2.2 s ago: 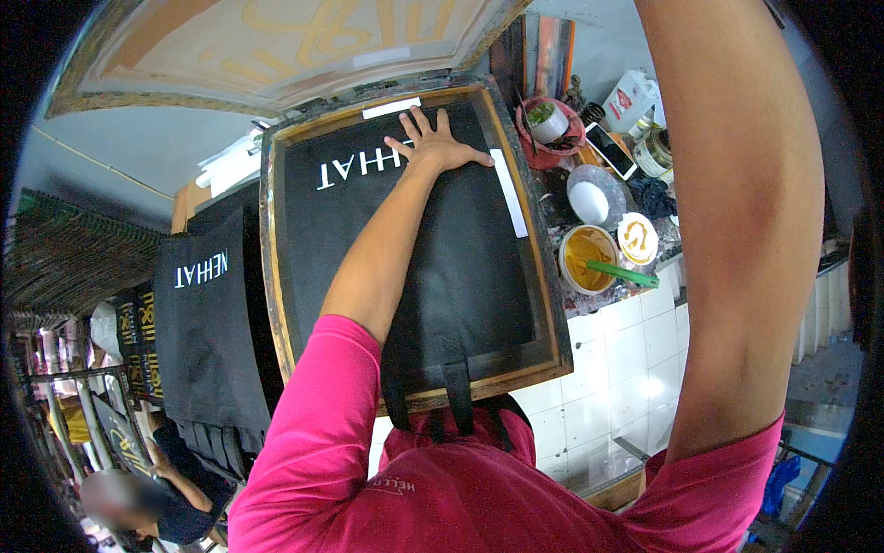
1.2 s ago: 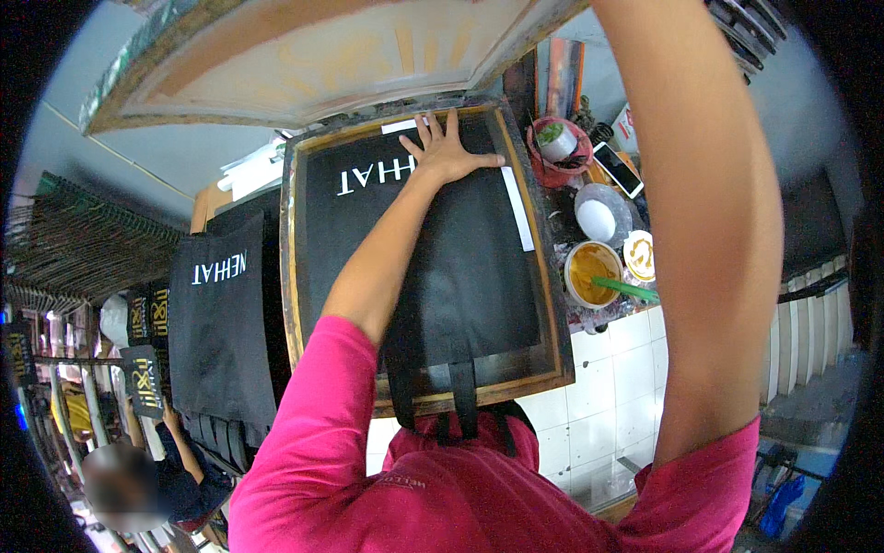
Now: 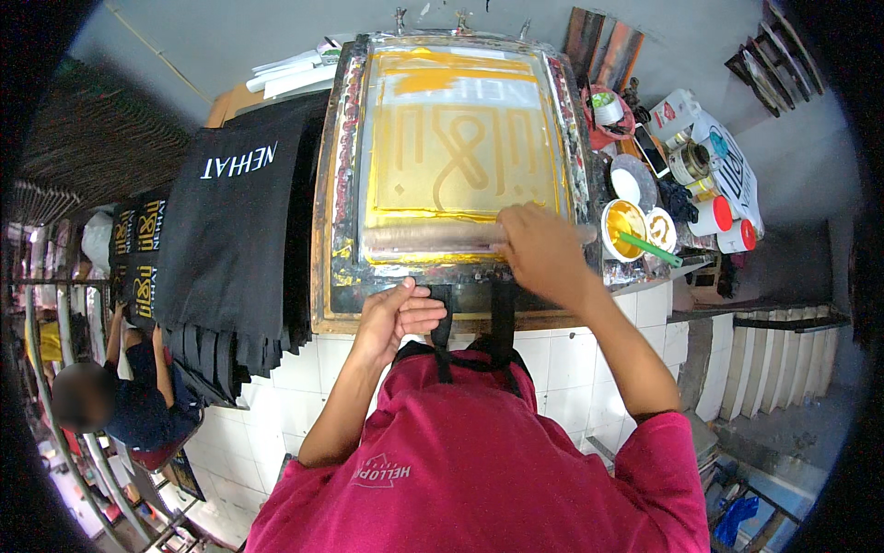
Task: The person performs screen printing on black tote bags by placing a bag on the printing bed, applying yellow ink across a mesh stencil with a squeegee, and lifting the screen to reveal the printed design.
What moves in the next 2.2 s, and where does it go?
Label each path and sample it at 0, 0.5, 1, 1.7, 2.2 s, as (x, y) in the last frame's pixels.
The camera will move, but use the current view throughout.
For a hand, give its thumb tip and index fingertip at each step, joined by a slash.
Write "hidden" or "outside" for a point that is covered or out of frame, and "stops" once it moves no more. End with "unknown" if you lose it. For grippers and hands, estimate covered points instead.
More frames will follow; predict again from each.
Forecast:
wooden squeegee: (477, 238) (472, 213) (464, 69) (453, 98) (457, 192)
left hand: (407, 278)/(426, 292) (413, 290)/(428, 316) (389, 249)/(404, 272) (408, 107)/(399, 91) (399, 206)/(399, 182)
right hand: (502, 246)/(507, 227) (498, 223)/(500, 210) (487, 78)/(495, 62) (480, 116)/(511, 98) (503, 204)/(526, 187)

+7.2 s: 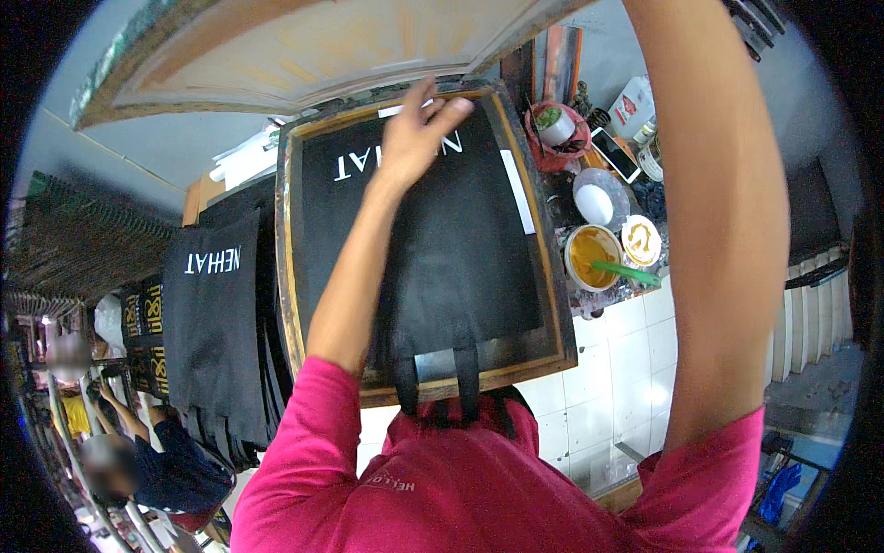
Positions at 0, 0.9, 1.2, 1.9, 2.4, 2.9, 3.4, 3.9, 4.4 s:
screen printing frame with mesh stencil: hidden (410, 220) (416, 217) (411, 221) (401, 224) (401, 224) (403, 225) (321, 180) (377, 42)
wooden squeegee: hidden (419, 303) (416, 287) (395, 115) (385, 173) (404, 283) (433, 328) (316, 95) hidden
left hand: (475, 111)/(440, 83) (389, 361)/(393, 380) (391, 366)/(395, 379) (361, 364)/(381, 371) (344, 193)/(335, 177) (349, 304)/(344, 281) (364, 362)/(310, 323) (232, 282)/(142, 254) (307, 239)/(287, 240)

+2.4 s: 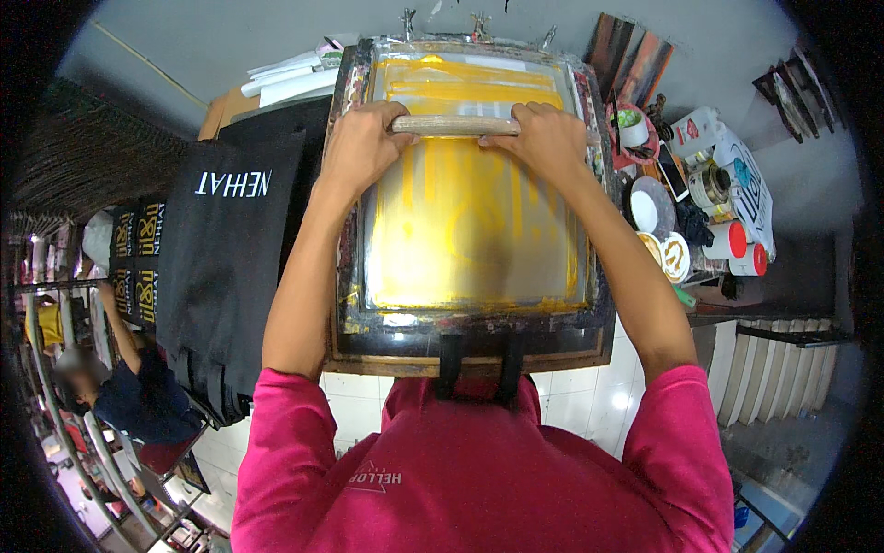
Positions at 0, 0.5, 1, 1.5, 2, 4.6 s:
screen printing frame with mesh stencil: (472, 187) (472, 187) (478, 188) (451, 118) outside outside
wooden squeegee: (460, 126) (465, 251) (485, 304) (519, 16) hidden hidden
left hand: (412, 138)/(402, 117) (399, 265)/(400, 239) (396, 329)/(352, 282) (299, 231)/(153, 175) (358, 181)/(326, 178) (266, 288)/(257, 284)
right hand: (484, 146)/(522, 124) (502, 260)/(529, 241) (517, 314)/(523, 299) (637, 112)/(690, 87) unknown

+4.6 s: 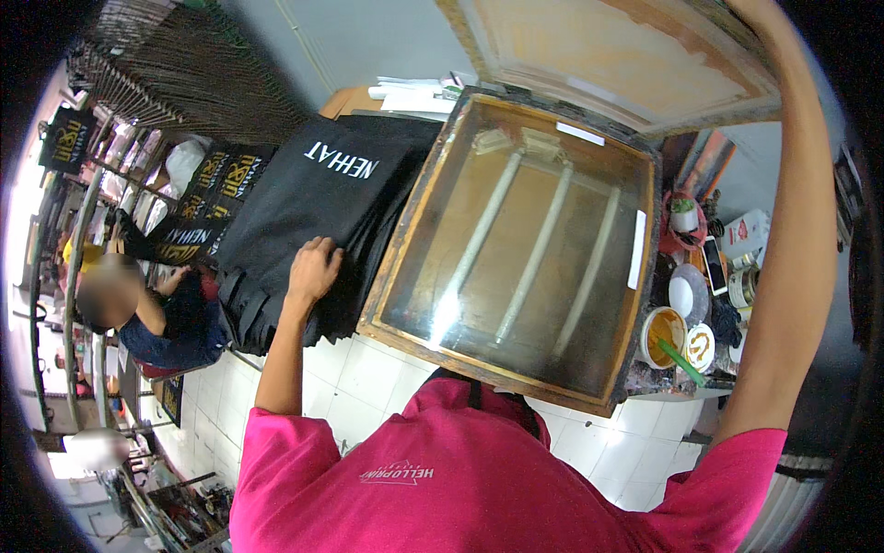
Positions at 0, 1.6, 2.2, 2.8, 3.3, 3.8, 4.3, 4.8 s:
screen printing frame with mesh stencil: (615, 55) hidden hidden (608, 127) (538, 223) (543, 220) (543, 227) (541, 227)
wooden squeegee: hidden hidden hidden (609, 59) (537, 270) (537, 273) (571, 125) (546, 159)
black tote bag: (315, 210) (538, 257) (540, 253) (576, 247) hidden hidden hidden hidden
left hand: (342, 247)/(334, 242) (632, 229)/(615, 161) (635, 223)/(616, 159) (508, 155)/(532, 141) (458, 326)/(449, 342) (456, 331)/(446, 348) (434, 324)/(449, 337) (510, 156)/(508, 138)

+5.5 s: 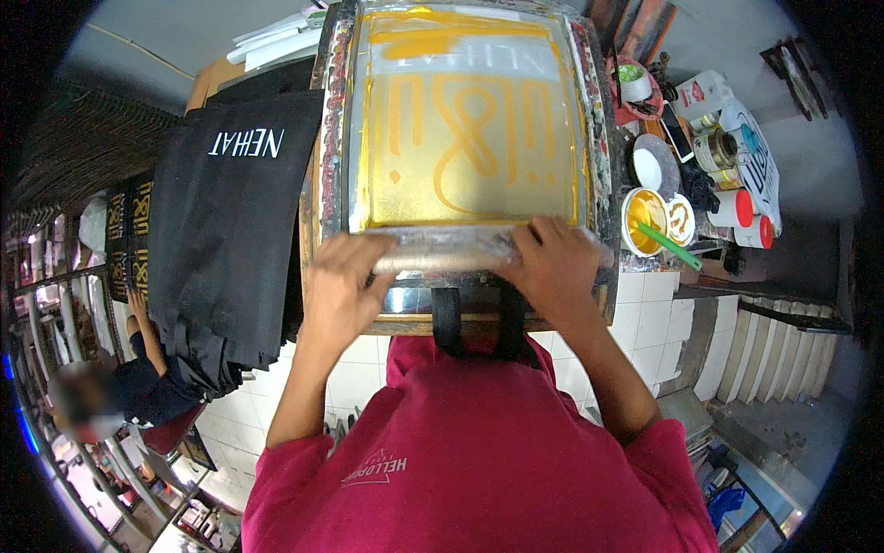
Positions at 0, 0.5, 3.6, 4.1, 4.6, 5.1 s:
screen printing frame with mesh stencil: (466, 135) (473, 116) hidden hidden outside (470, 127)
wooden squeegee: (463, 253) (485, 268) hidden hidden hidden (496, 215)
black tote bag: (232, 214) (232, 214) (468, 165) (470, 156) (479, 149) hidden
left hand: (388, 269)/(390, 239) (370, 291)/(281, 269) (574, 107)/(536, 40) (577, 101)/(535, 35) (587, 61)/(535, 5) (414, 284)/(419, 302)
right hand: (497, 263)/(520, 237) (539, 267)/(541, 246) unknown

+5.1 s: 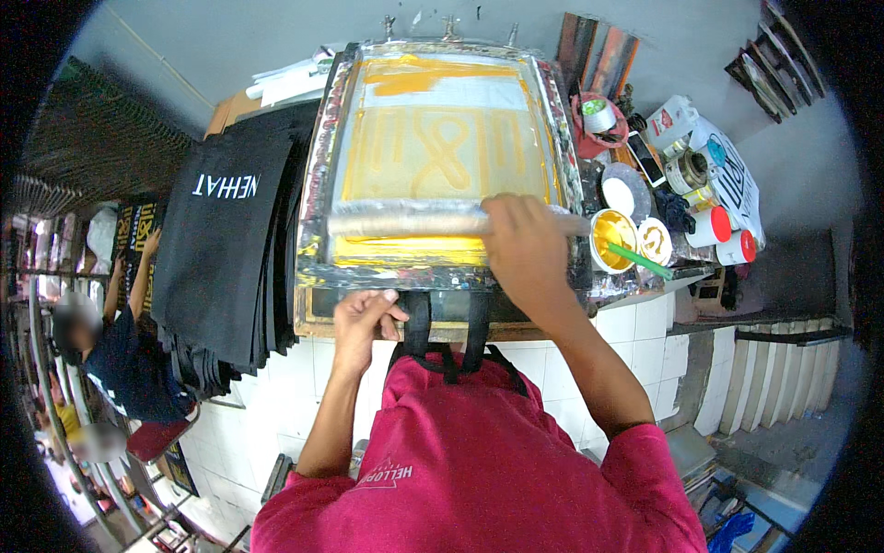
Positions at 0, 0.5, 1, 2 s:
wooden squeegee: (456, 221) (454, 262) (441, 77) (429, 143)
left hand: (390, 289)/(395, 308) (399, 297)/(398, 316) (382, 304)/(401, 308) (380, 152)/(374, 133)
right hand: (487, 222)/(492, 207) (476, 265)/(479, 252) (458, 90)/(463, 68) (459, 160)/(495, 141)

